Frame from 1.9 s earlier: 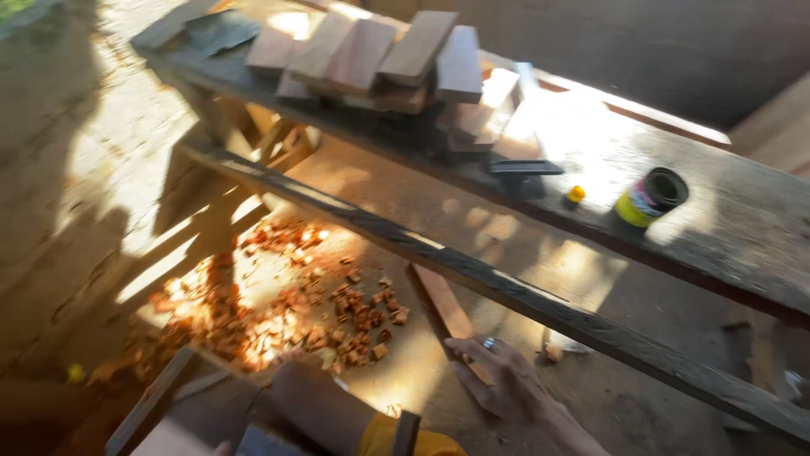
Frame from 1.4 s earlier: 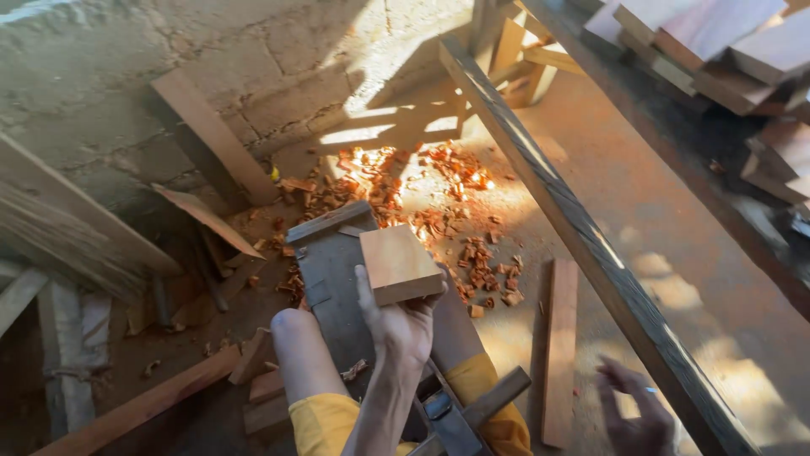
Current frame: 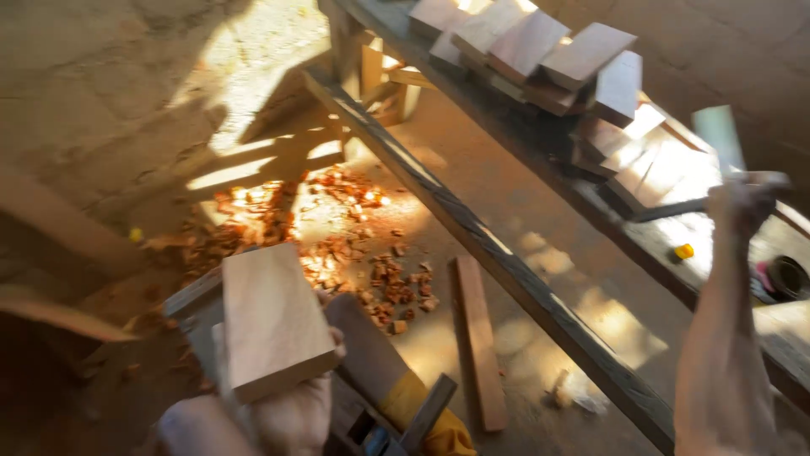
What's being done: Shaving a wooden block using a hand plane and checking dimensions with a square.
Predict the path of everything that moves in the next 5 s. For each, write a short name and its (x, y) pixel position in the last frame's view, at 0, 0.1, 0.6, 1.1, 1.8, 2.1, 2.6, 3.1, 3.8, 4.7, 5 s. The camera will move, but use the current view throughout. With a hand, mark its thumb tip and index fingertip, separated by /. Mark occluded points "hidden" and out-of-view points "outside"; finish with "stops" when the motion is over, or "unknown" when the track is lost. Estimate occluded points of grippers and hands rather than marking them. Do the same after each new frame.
rectangular wooden block: (276, 319) (259, 329) outside outside outside outside outside outside (205, 416) stops
steel try square with black handle: (724, 165) (701, 191) (143, 233) (61, 307) outside (157, 223) (331, 429) (308, 425) stops
left hand: (220, 336)/(292, 288) (216, 342)/(286, 293) (183, 382)/(263, 309) (150, 410)/(207, 332) (134, 396)/(162, 358) (25, 444)/(102, 347) (44, 440)/(115, 344) (185, 392)/(109, 379) (280, 369)/(223, 396) (276, 370)/(236, 396) (277, 371)/(237, 397)
right hand: (705, 184)/(715, 183) (685, 155)/(692, 151) (286, 199)/(279, 195) (194, 256)/(189, 247) (132, 397)/(117, 392) (238, 284)/(232, 274) (314, 391)/(316, 384) (325, 447)/(326, 437) outside/(333, 438) stops

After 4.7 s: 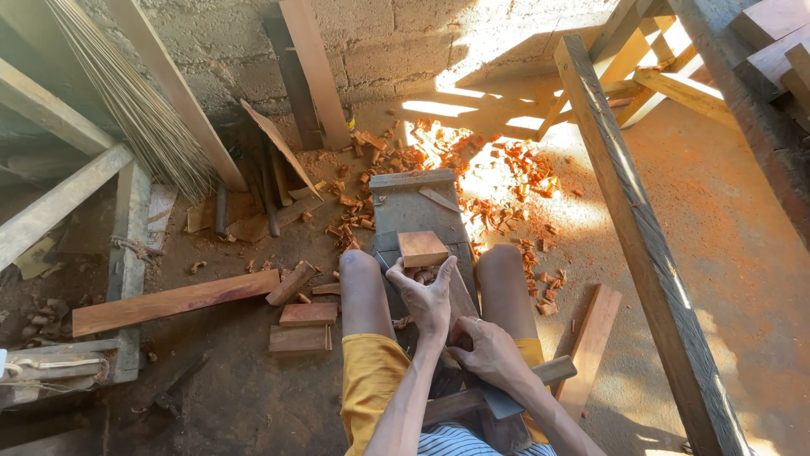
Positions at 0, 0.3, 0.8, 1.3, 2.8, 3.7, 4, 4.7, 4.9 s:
rectangular wooden block: (421, 248) (424, 249) (443, 247) (426, 239) (393, 150) stops
wooden hand plane with crossbar handle: (476, 348) (476, 348) (476, 348) (522, 346) (419, 156) (407, 217) (406, 170) (418, 209) (412, 170)
left hand: (453, 260)/(410, 261) (453, 262)/(411, 262) (452, 263)/(403, 261) (380, 254)/(358, 250) (390, 182)/(378, 165) (432, 273)/(406, 238) (427, 215)/(406, 192) (438, 263)/(418, 229) (430, 218)/(414, 191)
right hand: (450, 354)/(456, 343) (451, 356)/(458, 343) (477, 351)/(480, 348) (520, 425)/(501, 363) (414, 224)/(428, 189) (416, 273)/(417, 238) (409, 214)/(414, 195) (430, 261)/(428, 230) (415, 215)/(420, 192)

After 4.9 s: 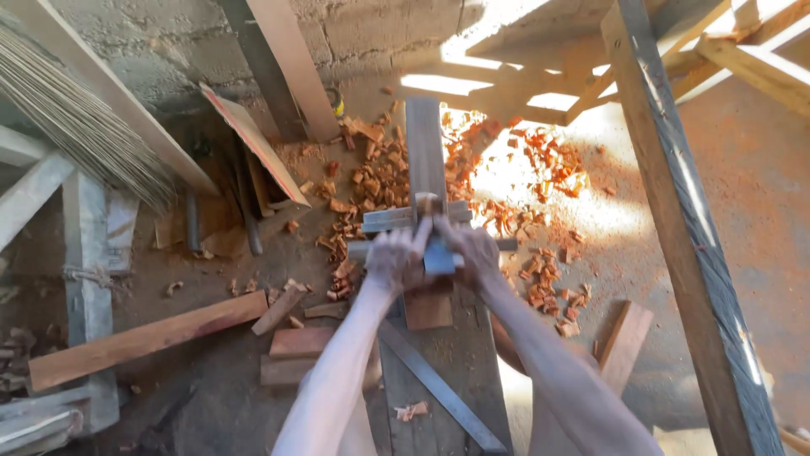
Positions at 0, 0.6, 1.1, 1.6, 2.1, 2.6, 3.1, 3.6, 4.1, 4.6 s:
rectangular wooden block: (428, 298) (420, 256) (348, 316) (311, 450) outside outside outside (438, 344) (450, 443) outside
steel try square with black handle: (449, 399) (449, 399) (449, 399) (406, 362) (445, 333) outside outside outside (536, 429) (702, 325)
wooden hand plane with crossbar handle: (429, 205) (526, 441) outside stops
left hand: (449, 254)/(427, 211) (440, 288)/(394, 257) (352, 389)/(355, 353) outside/(304, 437) outside outside outside (414, 396)/(439, 364) outside/(472, 438) outside
right hand: (429, 252)/(437, 218) outside/(536, 423) (484, 451)/(471, 433) (445, 413)/(437, 374) (486, 409)/(478, 399) outside outside outside outside (744, 393)/(726, 371)

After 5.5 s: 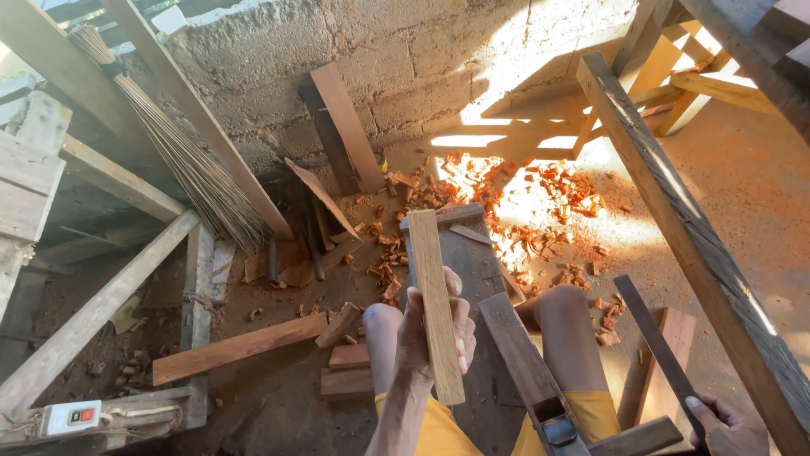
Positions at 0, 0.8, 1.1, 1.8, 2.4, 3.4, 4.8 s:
rectangular wooden block: (435, 307) (433, 337) (444, 357) (451, 363) (445, 321) (435, 280) (431, 252)
steel try square with black handle: (663, 355) (641, 315) (596, 324) (579, 341) (715, 301) (708, 315) (408, 276)
left hand: (404, 293)/(452, 294) (421, 292)/(424, 263) (428, 310)/(455, 309) (435, 333)/(463, 316) (385, 290)/(413, 266) (446, 295)/(427, 284) (448, 279)/(433, 268)
right hand: (693, 403)/(692, 402) (724, 333)/(720, 322) (680, 328)/(673, 314) (670, 343)/(659, 329) (741, 341)/(740, 352) (706, 369)/(704, 353) (455, 252)/(448, 255)

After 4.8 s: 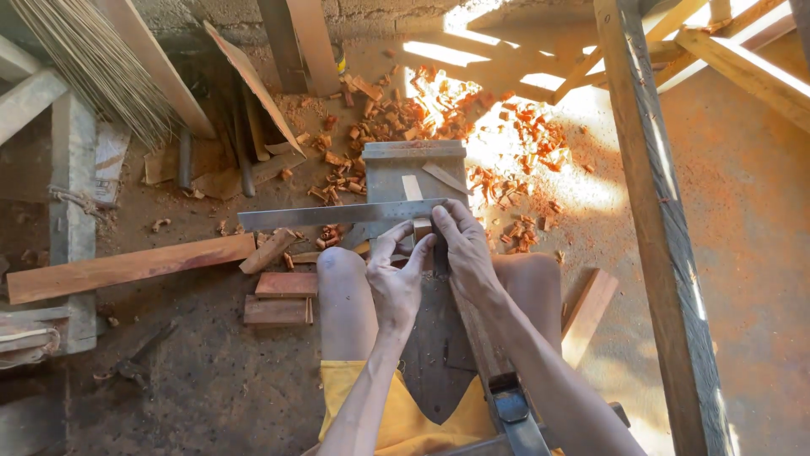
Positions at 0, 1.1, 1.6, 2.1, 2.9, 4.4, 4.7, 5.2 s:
rectangular wooden block: (416, 205) (408, 211) (409, 209) (406, 198) (413, 230) stops
steel try square with black handle: (367, 213) (443, 290) (445, 305) stops
wooden hand plane with crossbar handle: (502, 383) (502, 383) (502, 384) (499, 393) (393, 109) (400, 171) (405, 202) (401, 170)
left hand: (432, 243)/(413, 223) (421, 243)/(403, 232) (426, 256)/(409, 249) (425, 244)/(407, 230) (420, 183)/(380, 121) (435, 225)/(399, 186) (443, 263)/(402, 218) (438, 223)/(399, 182)
right hand: (445, 206)/(434, 207) (461, 341)/(466, 336) (557, 440)/(527, 390) (540, 444)/(522, 413) (392, 181)/(406, 136) (417, 217)/(424, 168) (423, 251)/(428, 199) (419, 218)/(423, 165)

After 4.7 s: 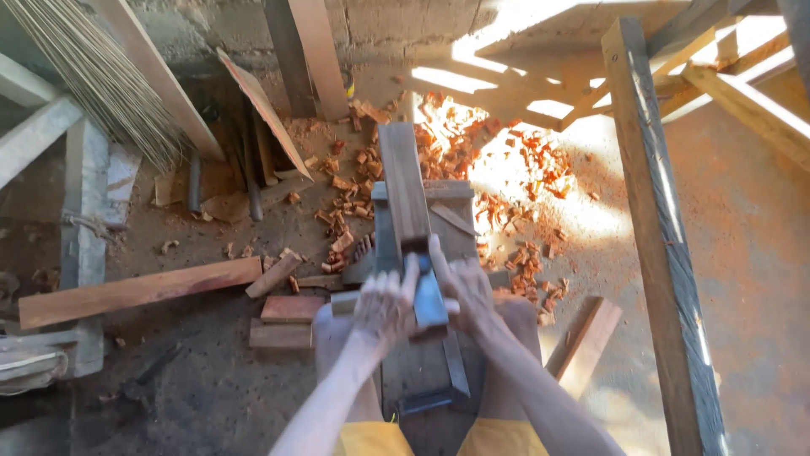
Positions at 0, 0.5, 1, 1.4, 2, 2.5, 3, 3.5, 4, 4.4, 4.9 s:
wooden hand plane with crossbar handle: (415, 246) (411, 212) (412, 204) (413, 197) (417, 267) (413, 229) (407, 147) (413, 282) (411, 218) (405, 209) (401, 169)
left hand: (452, 311)/(411, 260) (448, 268)/(409, 222) (448, 254)/(409, 213) (447, 249)/(409, 202) (454, 330)/(412, 272) (446, 290)/(409, 243) (439, 200)/(405, 167) (446, 330)/(408, 281) (445, 273)/(406, 225) (439, 269)/(401, 221) (434, 222)/(396, 182)
right hand: (431, 292)/(439, 240) (428, 256)/(435, 203) (426, 242)/(437, 193) (421, 243)/(435, 194) (434, 300)/(439, 249) (422, 277)/(434, 223) (415, 190)/(428, 146) (435, 318)/(437, 263) (421, 255)/(433, 207) (422, 255)/(425, 205) (409, 215)/(424, 160)

